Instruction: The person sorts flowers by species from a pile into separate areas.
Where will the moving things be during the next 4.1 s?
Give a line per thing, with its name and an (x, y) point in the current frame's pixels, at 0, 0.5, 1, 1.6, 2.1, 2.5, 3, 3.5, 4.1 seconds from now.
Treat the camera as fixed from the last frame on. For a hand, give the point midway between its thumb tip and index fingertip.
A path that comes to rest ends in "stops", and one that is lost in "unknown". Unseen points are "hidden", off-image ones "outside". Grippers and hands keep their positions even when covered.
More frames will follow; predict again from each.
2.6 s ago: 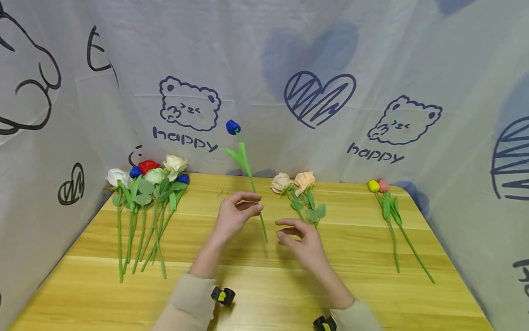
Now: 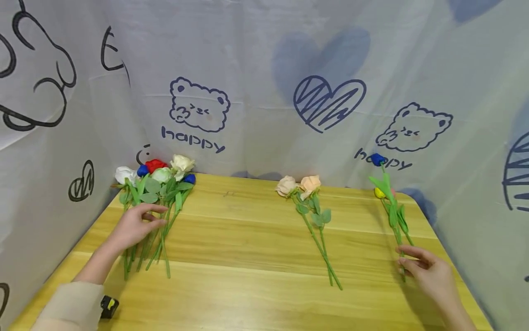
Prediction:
blue tulip: (392, 207) (402, 224) stops
pale green rose: (161, 204) (161, 204) (164, 209) (163, 208) (161, 207) (163, 201) (193, 195) (247, 196) (272, 195)
left hand: (171, 213) (171, 219) (169, 219) (166, 215) (165, 213) (169, 206) (200, 200) (245, 199) (270, 204)
right hand: (388, 248) (406, 258) (402, 260) (401, 259) (399, 256) (392, 237) (346, 219) (300, 221) (270, 237)

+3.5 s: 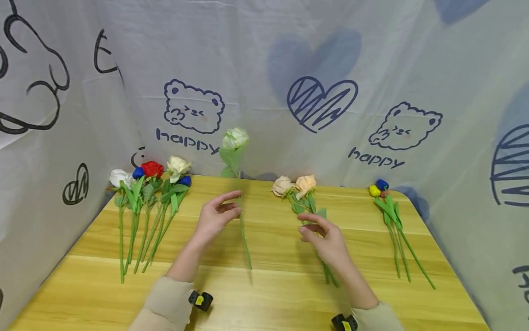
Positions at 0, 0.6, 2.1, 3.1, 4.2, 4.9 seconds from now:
pale green rose: (241, 193) (265, 194) (306, 196) (313, 219) stops
left hand: (240, 199) (265, 204) (224, 202) (174, 226) (171, 228) (175, 217)
right hand: (296, 220) (266, 237) (302, 232) (317, 247) (316, 247) (319, 233)

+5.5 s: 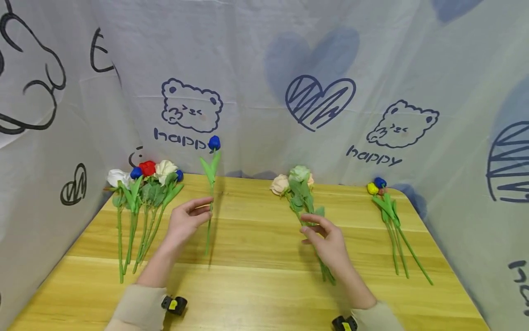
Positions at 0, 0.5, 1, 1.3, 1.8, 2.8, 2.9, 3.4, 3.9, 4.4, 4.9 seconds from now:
blue tulip: (212, 197) (250, 194) (264, 194) (265, 195) (270, 194) (336, 200) (343, 204) (369, 217) (376, 224) stops
left hand: (213, 204) (249, 203) (264, 203) (265, 205) (266, 204) (202, 206) (193, 209) (168, 221) stops
right hand: (298, 220) (267, 226) (266, 227) (266, 228) (271, 226) (331, 232) (338, 235) (364, 244) (376, 247) stops

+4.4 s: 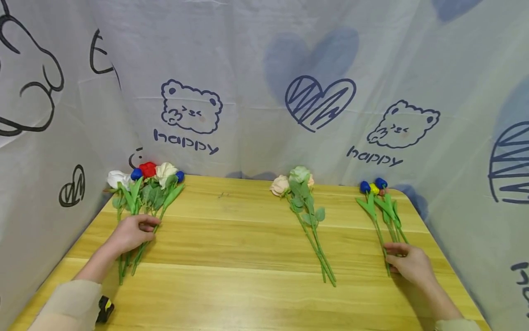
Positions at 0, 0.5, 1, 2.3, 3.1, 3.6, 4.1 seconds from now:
blue tulip: (162, 214) (163, 215) (162, 216) (233, 195) (266, 185) (268, 187) (290, 186)
left hand: (162, 226) (164, 224) (166, 223) (235, 206) (265, 205) (266, 205) (249, 203)
right hand: (377, 246) (378, 247) (376, 245) (291, 223) (263, 229) (266, 229) (288, 226)

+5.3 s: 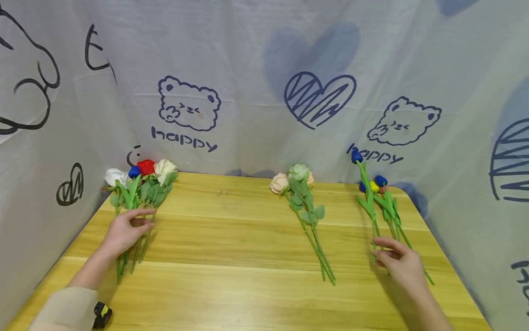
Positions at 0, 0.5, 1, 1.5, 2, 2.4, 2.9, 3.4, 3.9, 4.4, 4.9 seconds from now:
blue tulip: (371, 204) (379, 220) stops
cream rose: (155, 204) (155, 204) (155, 204) (156, 209) (160, 210) (164, 207) (180, 193) (231, 180) (264, 172) (262, 167) (263, 171)
left hand: (160, 216) (159, 221) (158, 224) (156, 225) (157, 224) (159, 223) (178, 212) (226, 205) (259, 202) stops
right hand: (366, 241) (380, 249) (379, 251) (379, 251) (379, 250) (381, 248) (362, 232) (319, 222) (276, 226) (257, 225) (260, 226)

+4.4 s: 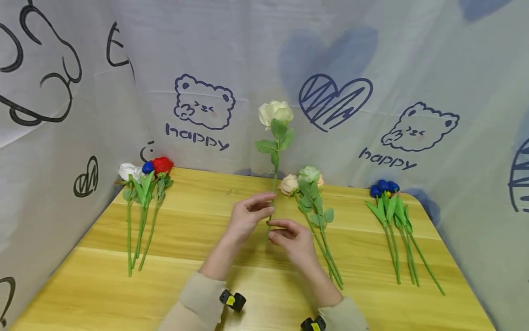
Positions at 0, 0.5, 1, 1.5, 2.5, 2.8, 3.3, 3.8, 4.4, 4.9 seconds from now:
cream rose: (275, 167) (276, 172) (277, 172) (297, 183) (317, 219) (312, 221) stops
red rose: (157, 206) (157, 206) (157, 206) (157, 206) (157, 206) (158, 206) (161, 206) (165, 207) (173, 204) (207, 187)
left hand: (272, 200) (273, 202) (274, 202) (244, 199) (164, 221) (164, 226) (163, 227) (164, 224) (178, 217) (215, 207)
right hand: (267, 225) (270, 226) (275, 226) (296, 233) (326, 255) (324, 255) (322, 256) (323, 256) (329, 243) (313, 227)

